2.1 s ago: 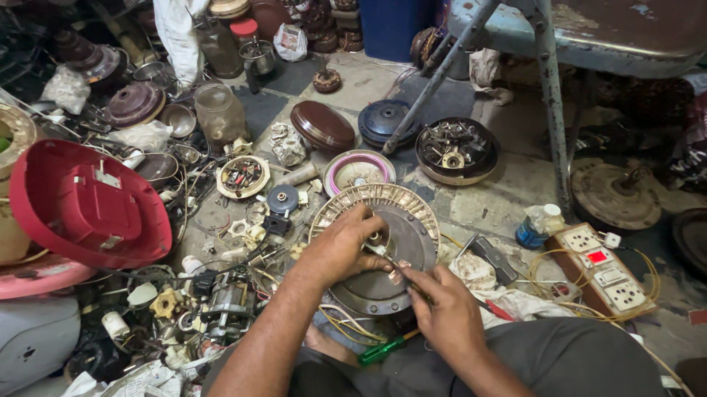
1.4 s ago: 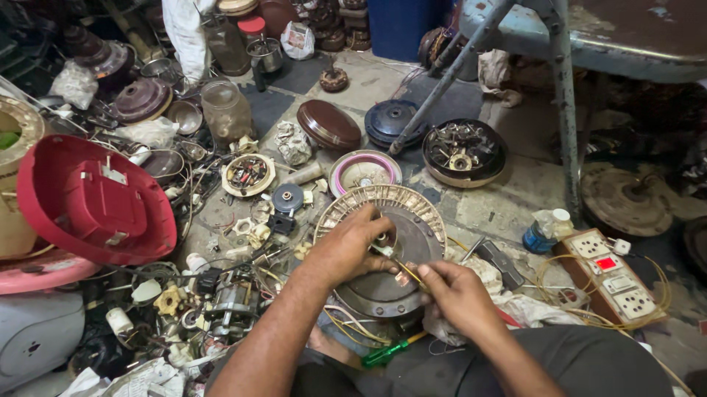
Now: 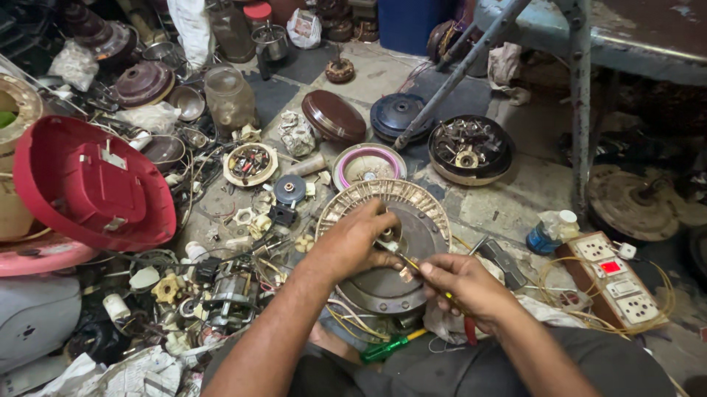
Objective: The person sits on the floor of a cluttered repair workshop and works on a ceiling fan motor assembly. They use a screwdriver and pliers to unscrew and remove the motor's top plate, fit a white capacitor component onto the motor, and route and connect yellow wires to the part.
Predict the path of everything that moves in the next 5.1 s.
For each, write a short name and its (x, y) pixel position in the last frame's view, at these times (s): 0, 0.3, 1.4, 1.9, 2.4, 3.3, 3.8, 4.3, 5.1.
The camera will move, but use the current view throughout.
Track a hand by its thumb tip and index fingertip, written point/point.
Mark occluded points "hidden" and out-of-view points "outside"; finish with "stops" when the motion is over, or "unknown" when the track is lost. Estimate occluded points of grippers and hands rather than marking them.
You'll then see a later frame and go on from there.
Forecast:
grey-brown ceiling fan motor: (389, 259) (386, 255) (389, 261) (388, 254) (389, 250) (400, 254) (402, 257) (407, 256) (410, 264)
yellow tester screwdriver: (425, 275) (414, 263) (417, 214) (421, 222) (436, 234) (438, 240) (439, 246) (444, 241) (445, 256)
white capacitor with connector: (388, 245) (387, 243) (373, 240) (372, 235) (388, 229) stops
left hand: (397, 269)/(394, 234) (394, 267)/(392, 231) (392, 264)/(367, 223) (371, 247)/(364, 225) (371, 232)/(381, 210) (401, 252)/(409, 226) (406, 264)/(398, 255) (410, 259)/(388, 222) (418, 281)/(406, 278)
right hand: (419, 269)/(413, 272) (416, 272)/(414, 265) (405, 225)/(398, 197) (401, 226)/(394, 207) (416, 234)/(414, 227) (414, 251)/(413, 237) (419, 257)/(416, 249) (424, 251)/(422, 246) (429, 270)/(426, 260)

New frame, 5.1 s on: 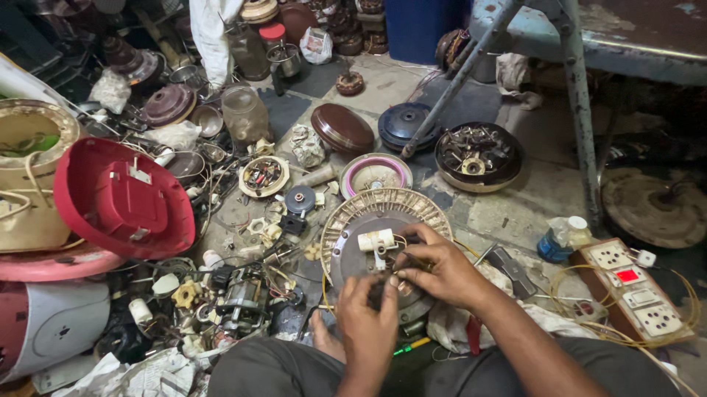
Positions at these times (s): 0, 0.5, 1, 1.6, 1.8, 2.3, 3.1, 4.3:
grey-brown ceiling fan motor: (384, 270) (397, 270) (402, 267) (399, 264) (398, 249) (399, 246) (391, 245) (374, 237)
yellow tester screwdriver: (418, 262) (424, 263) (422, 260) (449, 261) (443, 245) (425, 262) (400, 246) (414, 219)
white capacitor with connector: (376, 240) (376, 240) (376, 240) (375, 233) (369, 220) (371, 218) (368, 216) (363, 208)
left hand: (390, 286)/(380, 283) (391, 283)/(374, 267) (387, 273)/(373, 233) (388, 263)/(372, 227) (390, 242)/(370, 208) (391, 238)/(370, 208) (383, 236)/(362, 207) (368, 235)/(353, 197)
right hand: (403, 277)/(399, 266) (405, 273)/(405, 261) (409, 266)/(413, 256) (436, 261)/(440, 229) (439, 258)/(443, 226) (422, 266)/(421, 247) (404, 256)/(408, 243) (392, 221)/(400, 198)

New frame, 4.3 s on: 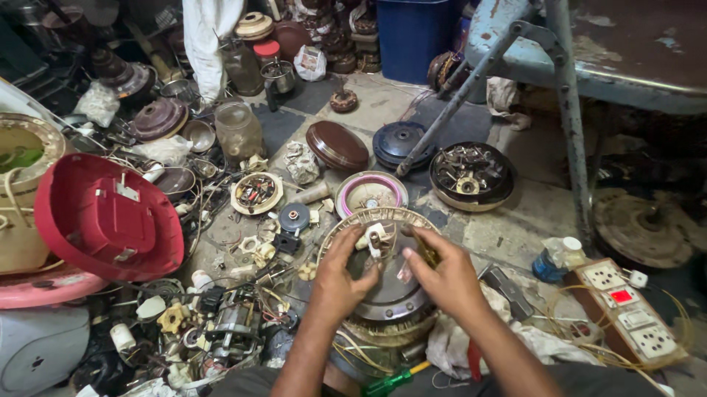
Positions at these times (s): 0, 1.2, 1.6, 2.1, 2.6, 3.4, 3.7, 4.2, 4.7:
grey-brown ceiling fan motor: (384, 268) (402, 264) (412, 262) (419, 262) (417, 263) (405, 265) (406, 265) (411, 264) (415, 262)
yellow tester screwdriver: (425, 250) (426, 242) (429, 246) (433, 241) (428, 249) (423, 246) (425, 246) (431, 231) (432, 233)
white capacitor with connector: (370, 236) (391, 230) (398, 229) (402, 228) (400, 229) (391, 231) (391, 232) (394, 231) (406, 222)
left hand: (378, 266)/(362, 226) (404, 261)/(402, 252) (393, 260)/(380, 223) (396, 256)/(386, 221) (395, 257)/(384, 222) (387, 260)/(375, 224) (387, 261)/(376, 225) (393, 259)/(379, 225) (395, 252)/(423, 220)
right hand: (404, 252)/(411, 228) (412, 254)/(410, 244) (416, 257)/(418, 250) (423, 253)/(423, 245) (419, 255)/(420, 248) (407, 252)/(412, 243) (409, 252)/(411, 243) (410, 250)/(414, 236) (412, 248)/(422, 229)

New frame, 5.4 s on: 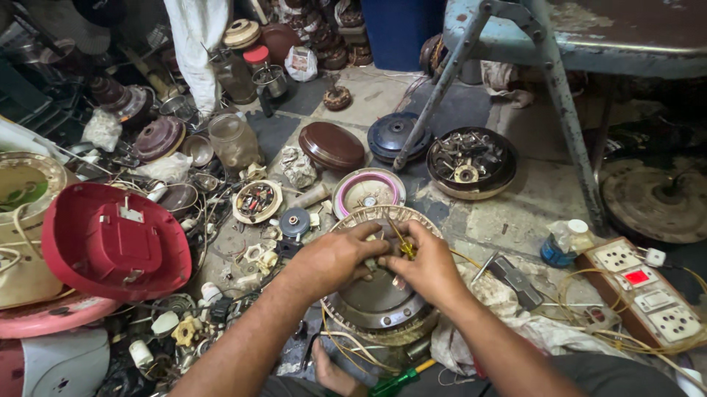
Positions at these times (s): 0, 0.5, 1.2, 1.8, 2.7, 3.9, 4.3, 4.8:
grey-brown ceiling fan motor: (379, 275) (376, 279) (373, 277) (362, 279) (358, 278) stops
yellow tester screwdriver: (404, 245) (406, 313) (394, 300) (366, 285) (352, 281) (345, 284) (352, 279) (354, 279)
white capacitor with connector: (370, 259) (369, 261) (366, 261) (358, 259) stops
left hand: (367, 282)/(387, 249) (367, 286)/(373, 255) (362, 283)/(363, 253) (346, 283)/(342, 257) (340, 287)/(337, 259) (337, 285)/(335, 259) (336, 285)/(334, 258) (330, 284)/(330, 259)
right hand: (384, 259)/(393, 231) (397, 315)/(398, 291) (392, 306)/(391, 289) (365, 294)/(375, 283) (354, 287)/(367, 277) (350, 294)/(354, 278) (357, 284)/(366, 279) (355, 285)/(364, 291)

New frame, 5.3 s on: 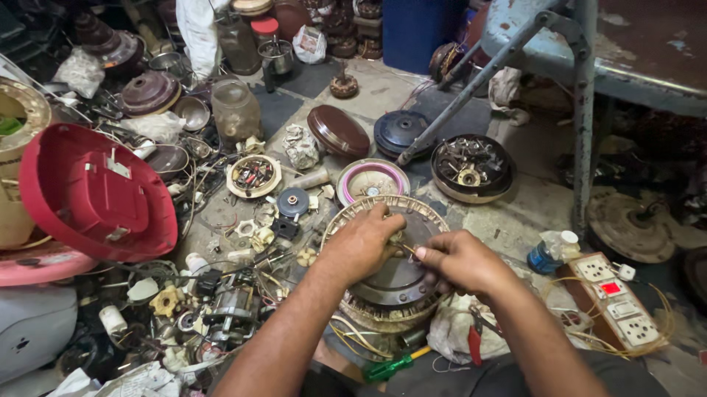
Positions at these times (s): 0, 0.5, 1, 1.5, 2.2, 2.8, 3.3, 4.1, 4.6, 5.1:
yellow tester screwdriver: (412, 250) (429, 245) (355, 200) (360, 195) (357, 194) outside outside hidden hidden hidden
white capacitor with connector: (395, 237) (373, 224) (373, 216) (391, 215) (378, 211) (387, 216) stops
yellow wires: (353, 337) (353, 337) (353, 337) (353, 337) (353, 337) (353, 337) (353, 337) (311, 318) (366, 362) (387, 312)
left hand: (395, 254)/(398, 228) (389, 242)/(349, 198) (320, 217)/(321, 214) (324, 298)/(298, 288) (325, 250)/(311, 240) (397, 379)/(396, 370) (406, 396)/(400, 383) (337, 370)/(336, 349) (320, 357)/(325, 338) (374, 380)/(375, 355)
right hand: (420, 254)/(421, 266) (419, 253)/(425, 237) (351, 241)/(365, 209) (345, 235)/(358, 210) (341, 229)/(361, 200) outside outside outside outside/(402, 386) (410, 336)/(392, 332)

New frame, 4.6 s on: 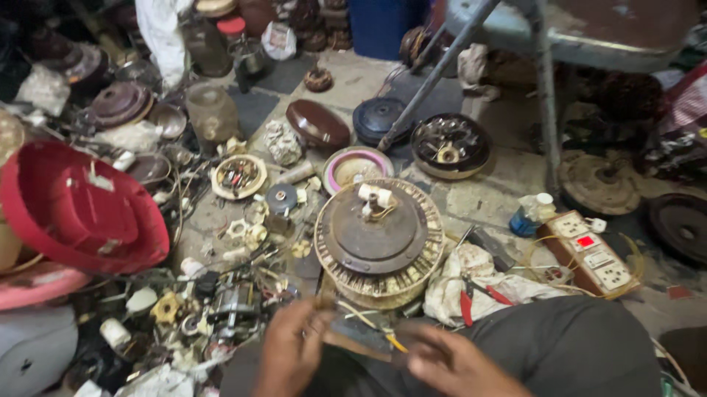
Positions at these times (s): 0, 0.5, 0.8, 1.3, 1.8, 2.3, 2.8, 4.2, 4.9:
yellow tester screwdriver: hidden hidden hidden hidden hidden hidden hidden (392, 261) (394, 322)
yellow wires: (370, 322) (383, 279) (380, 271) (365, 263) (360, 262) (373, 266) (365, 266) (373, 284) (356, 270)
left hand: (328, 318)/(331, 302) (379, 339)/(378, 317) (383, 302)/(375, 275) (364, 277)/(368, 266) (360, 277)/(365, 276) (360, 281)/(362, 271) (357, 281)/(358, 273) (359, 299)/(367, 284) (343, 288)/(348, 278)
right hand: (422, 360)/(405, 334) (406, 289)/(390, 289) (388, 302)/(374, 300) (377, 322)/(377, 310) (389, 277)/(386, 261) (407, 250)/(410, 269) (398, 271)/(396, 268) (398, 250)/(410, 247) (373, 263)/(377, 274)

